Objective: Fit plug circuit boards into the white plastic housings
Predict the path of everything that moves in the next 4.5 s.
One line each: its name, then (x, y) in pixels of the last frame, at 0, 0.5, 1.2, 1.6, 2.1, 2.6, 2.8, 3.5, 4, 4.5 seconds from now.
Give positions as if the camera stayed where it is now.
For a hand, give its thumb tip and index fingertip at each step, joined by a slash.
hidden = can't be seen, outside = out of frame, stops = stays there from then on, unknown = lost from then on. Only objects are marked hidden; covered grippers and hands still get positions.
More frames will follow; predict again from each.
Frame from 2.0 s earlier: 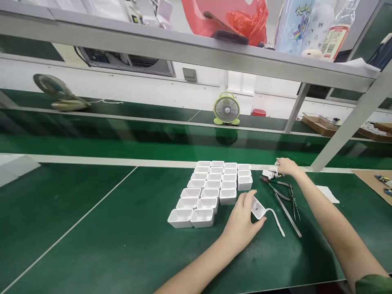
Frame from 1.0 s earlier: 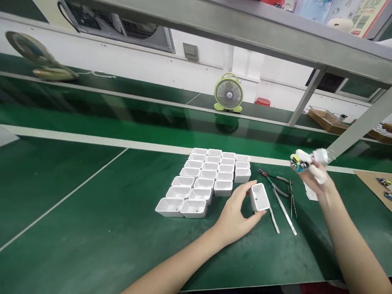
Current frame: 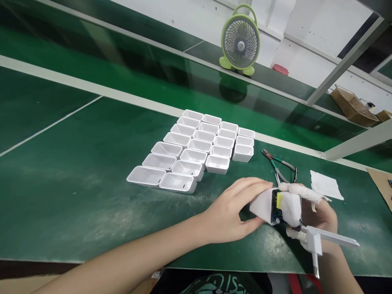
white plastic housing: (263, 206) (262, 205) (262, 206) (263, 208) (245, 227) (243, 226) (234, 228) (237, 228) (235, 227) (239, 228)
circuit board with white plug: (294, 214) (291, 214) (289, 214) (286, 221) (250, 214) (235, 229) (235, 233) (230, 236) (224, 233) (230, 230)
left hand: (264, 214)/(277, 187) (265, 214)/(277, 188) (264, 213)/(275, 186) (267, 225)/(279, 187) (249, 251)/(263, 189) (224, 250)/(236, 251) (226, 258)/(237, 256) (237, 273)/(218, 256) (227, 255)/(210, 254) (235, 240)/(216, 252)
right hand: (285, 231)/(293, 191) (282, 227)/(290, 191) (280, 223)/(293, 192) (281, 233)/(288, 194) (253, 237)/(258, 208) (240, 239)/(241, 206) (243, 239)/(238, 215) (243, 237)/(236, 224) (242, 246)/(250, 204) (241, 238)/(229, 227)

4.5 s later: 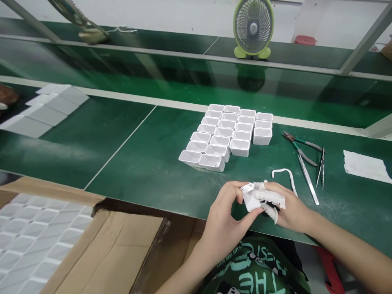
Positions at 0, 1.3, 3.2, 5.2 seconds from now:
white plastic housing: (260, 196) (256, 189) (269, 184) (273, 205)
circuit board with white plug: (252, 197) (261, 188) (276, 182) (258, 211)
left hand: (256, 205)/(240, 208) (223, 201)/(216, 200) (225, 204)/(231, 193) (256, 244)/(247, 199)
right hand: (263, 205)/(251, 194) (264, 203)/(255, 192) (273, 197)/(267, 188) (281, 220)/(281, 207)

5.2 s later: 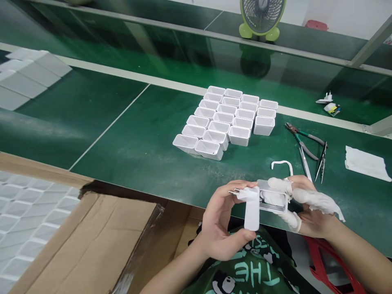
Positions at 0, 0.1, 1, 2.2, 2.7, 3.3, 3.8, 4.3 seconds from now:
white plastic housing: (273, 197) (272, 196) (269, 185) (277, 185) (274, 185) (259, 179) (279, 177) (317, 103)
circuit board with white plug: (257, 203) (256, 199) (254, 188) (263, 191) (262, 191) (247, 179) (265, 174) (326, 92)
long metal tweezers: (306, 165) (306, 165) (326, 160) (319, 209) (318, 201) (286, 201) (281, 205) (281, 205)
left hand: (254, 236)/(246, 189) (252, 226)/(246, 185) (247, 213)/(242, 175) (258, 223)/(251, 182) (257, 221)/(250, 181) (245, 196)/(237, 169) (264, 189)/(258, 160) (274, 158)/(275, 145)
right hand: (278, 213)/(280, 200) (277, 211)/(278, 195) (325, 161)/(322, 158) (302, 215)/(296, 214) (308, 205)/(302, 207) (283, 189)/(275, 196) (276, 189)/(272, 169) (315, 97)/(318, 101)

